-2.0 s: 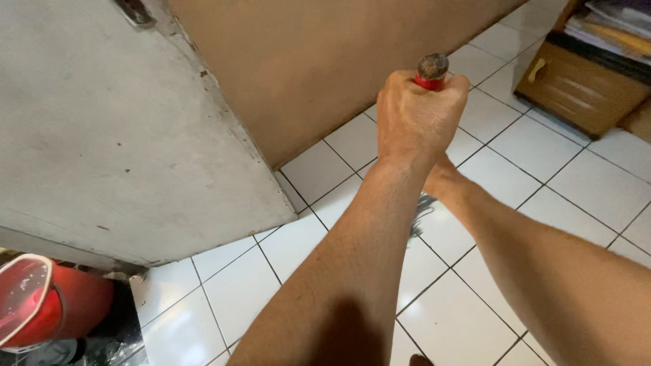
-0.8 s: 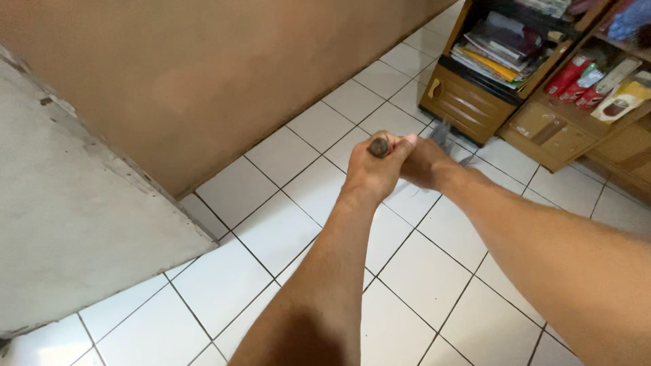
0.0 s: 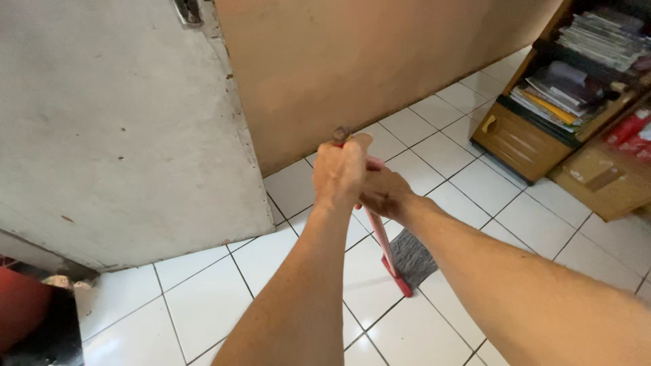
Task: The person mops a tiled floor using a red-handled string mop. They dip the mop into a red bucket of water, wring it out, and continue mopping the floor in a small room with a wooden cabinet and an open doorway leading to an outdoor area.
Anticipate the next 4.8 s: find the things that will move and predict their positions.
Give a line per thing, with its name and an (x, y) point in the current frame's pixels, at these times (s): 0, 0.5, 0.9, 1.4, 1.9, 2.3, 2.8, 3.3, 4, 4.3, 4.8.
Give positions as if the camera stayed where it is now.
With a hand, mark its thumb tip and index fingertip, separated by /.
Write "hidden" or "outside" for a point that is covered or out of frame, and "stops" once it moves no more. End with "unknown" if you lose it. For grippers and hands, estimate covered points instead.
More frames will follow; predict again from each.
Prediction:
red-handled string mop: (380, 234) (393, 251) (400, 262) (362, 315) (430, 296) (460, 299) (414, 333) (379, 328) (457, 325) outside (412, 329)
left hand: (363, 139)/(367, 156) (396, 227)/(404, 243) (399, 235)/(406, 252) (332, 208)/(348, 225) (420, 254)/(414, 265) (457, 275)/(457, 287) (425, 215)/(431, 238) (377, 205)/(381, 223) (452, 285)/(452, 295) (478, 271)/(478, 287) (466, 169)/(455, 200)
right hand: (342, 184)/(355, 195) (379, 252)/(389, 260) (370, 259)/(389, 274) (322, 232)/(334, 235) (405, 278)/(413, 281) (437, 300)/(443, 306) (388, 252)/(409, 254) (349, 239)/(364, 241) (444, 312)/(442, 313) (452, 299)/(468, 306) (397, 200)/(404, 199)

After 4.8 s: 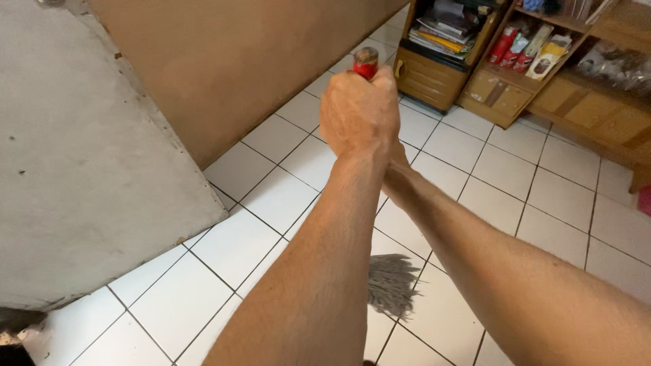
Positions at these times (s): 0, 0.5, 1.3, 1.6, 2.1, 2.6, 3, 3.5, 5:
red-handled string mop: (376, 229) (342, 204) (352, 194) (333, 209) (259, 214) (269, 213) (236, 245) (151, 304) (33, 335)
left hand: (382, 71)/(381, 104) (454, 99)/(433, 108) (416, 131)/(405, 117) (410, 146)/(402, 130) (321, 190)/(297, 193) (332, 195)/(316, 194) (304, 216)/(285, 217) (227, 246)/(216, 259) (122, 285)/(97, 280)
right hand: (338, 130)/(344, 131) (373, 138)/(379, 140) (416, 104)/(434, 107) (397, 126)/(417, 130) (316, 187)/(310, 183) (333, 188)/(329, 190) (301, 213)/(320, 211) (228, 255)/(236, 253) (78, 291)/(111, 287)

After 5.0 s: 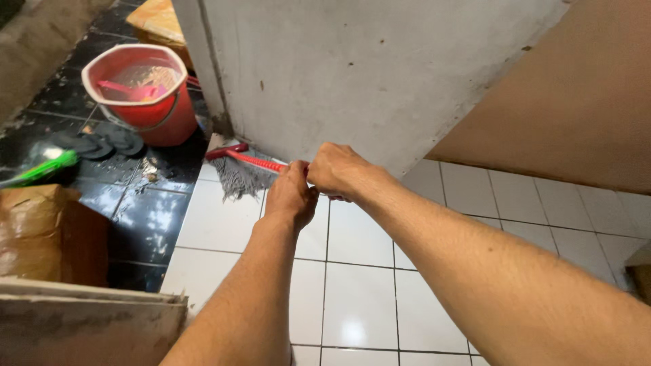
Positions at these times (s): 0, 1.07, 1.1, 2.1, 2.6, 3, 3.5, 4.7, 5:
red-handled string mop: (264, 164) (258, 292) (254, 293) (269, 322) (274, 220) (238, 167) (223, 148) outside outside
left hand: (313, 187)/(306, 167) (302, 297)/(304, 273) (299, 301)/(301, 274) (331, 299)/(312, 298) (304, 242)/(293, 216) (271, 210)/(263, 174) (265, 194)/(253, 156) (433, 354)/(414, 312) outside/(346, 351)
right hand: (310, 170)/(324, 189) (338, 317)/(350, 330) (332, 322)/(345, 334) (371, 336)/(358, 328) (329, 233)/(334, 242) (281, 175)/(284, 178) (259, 149)/(269, 162) outside outside

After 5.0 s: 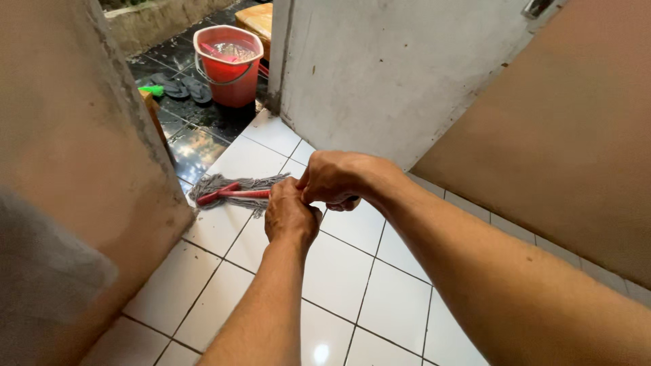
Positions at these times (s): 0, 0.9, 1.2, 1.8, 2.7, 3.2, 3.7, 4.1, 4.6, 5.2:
red-handled string mop: (254, 194) (254, 213) (227, 289) (253, 285) (181, 330) (156, 335) (155, 359) (193, 341) (240, 287) (252, 273)
left hand: (315, 212)/(303, 189) (324, 194)/(314, 201) (298, 225)/(293, 241) (323, 250)/(312, 236) (166, 118)/(188, 158) (142, 140)/(147, 191) (164, 117)/(170, 154) (243, 149)/(217, 198) (285, 112)/(278, 154) (320, 73)/(303, 106)
right hand: (313, 199)/(296, 189) (318, 206)/(337, 207) (312, 240)/(316, 243) (336, 260)/(355, 258) (161, 220)/(191, 208) (151, 234)/(175, 248) (168, 250)/(182, 264) (198, 229)/(219, 236) (212, 201)/(233, 212) (234, 182)/(248, 199)

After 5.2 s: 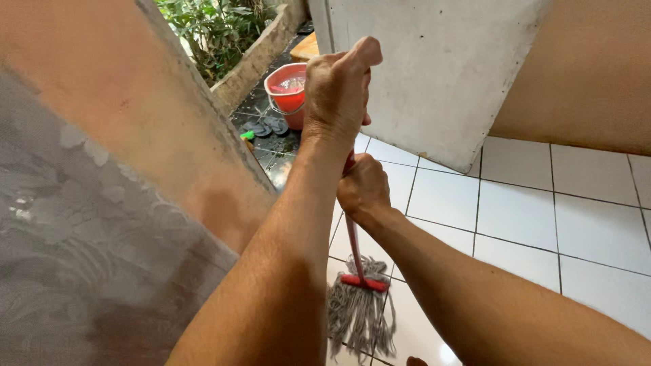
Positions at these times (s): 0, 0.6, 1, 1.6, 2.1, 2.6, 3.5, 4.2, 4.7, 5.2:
red-handled string mop: (353, 236) (403, 182) (428, 170) (446, 195) (424, 299) (445, 216) (508, 235) (560, 265) (568, 195) (541, 153)
left hand: (372, 52)/(365, 83) outside/(419, 36) outside/(462, 19) (492, 27)/(486, 65) (499, 73)/(475, 115) (520, 66)/(497, 107) (592, 70)/(575, 98) outside outside outside
right hand: (322, 170)/(335, 183) (368, 127)/(384, 136) (400, 109)/(413, 125) (404, 142)/(421, 150) (393, 203)/(406, 223) (407, 161)/(425, 170) (472, 164)/(490, 171) (542, 158)/(539, 189) (545, 112)/(544, 121) (561, 122)/(555, 129)

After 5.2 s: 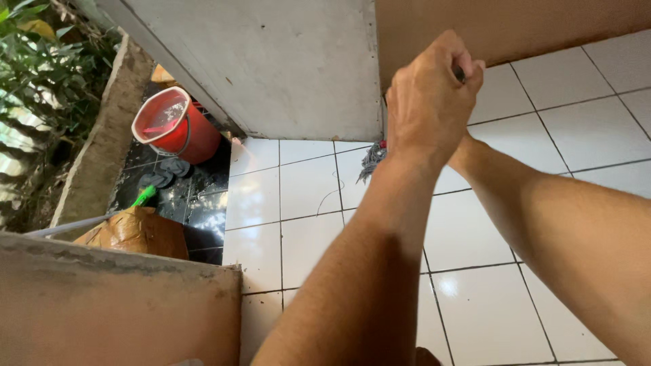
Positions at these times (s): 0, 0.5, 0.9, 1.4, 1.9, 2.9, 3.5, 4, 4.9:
red-handled string mop: (392, 150) (456, 153) (452, 262) outside (327, 365) (288, 311) (147, 267) (205, 294) (116, 277)
left hand: (480, 67)/(461, 82) (492, 161)/(463, 170) (456, 228)/(445, 258) (400, 281)/(374, 333) unknown
right hand: (407, 99)/(406, 108) (435, 175)/(457, 170) (453, 235)/(457, 247) (368, 278)/(390, 298) (343, 213)/(360, 212) (289, 301)/(289, 292) (174, 270)/(178, 279) (240, 296)/(247, 306) (150, 271)/(151, 290)

